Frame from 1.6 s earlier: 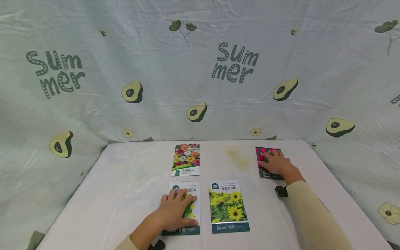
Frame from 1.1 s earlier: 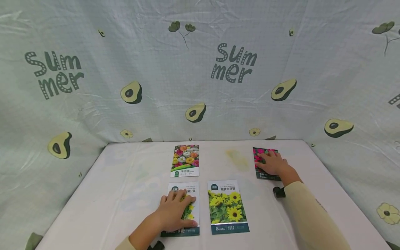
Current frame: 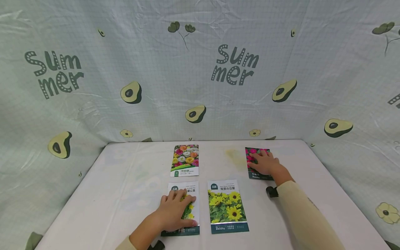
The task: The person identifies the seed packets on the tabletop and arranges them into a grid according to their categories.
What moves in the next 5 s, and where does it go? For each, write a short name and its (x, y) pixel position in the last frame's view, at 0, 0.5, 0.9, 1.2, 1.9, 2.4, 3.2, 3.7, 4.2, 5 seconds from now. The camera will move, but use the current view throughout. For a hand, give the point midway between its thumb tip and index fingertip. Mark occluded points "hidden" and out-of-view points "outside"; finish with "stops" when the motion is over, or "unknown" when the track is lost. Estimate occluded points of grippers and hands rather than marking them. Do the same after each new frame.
dark seed packet with pink flowers: (260, 163) (255, 163) (253, 163) (251, 163) (250, 160) (248, 160) hidden hidden (234, 161) (229, 158)
right hand: (247, 159) (242, 158) (240, 158) (239, 158) (238, 157) (235, 157) unknown

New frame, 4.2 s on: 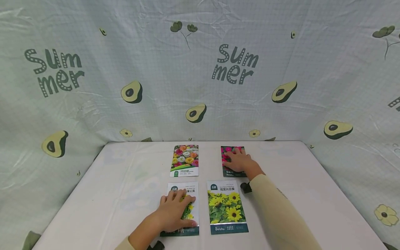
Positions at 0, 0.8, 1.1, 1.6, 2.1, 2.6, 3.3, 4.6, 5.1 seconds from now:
dark seed packet with pink flowers: (234, 161) (229, 159) hidden hidden hidden (222, 158) (220, 158) stops

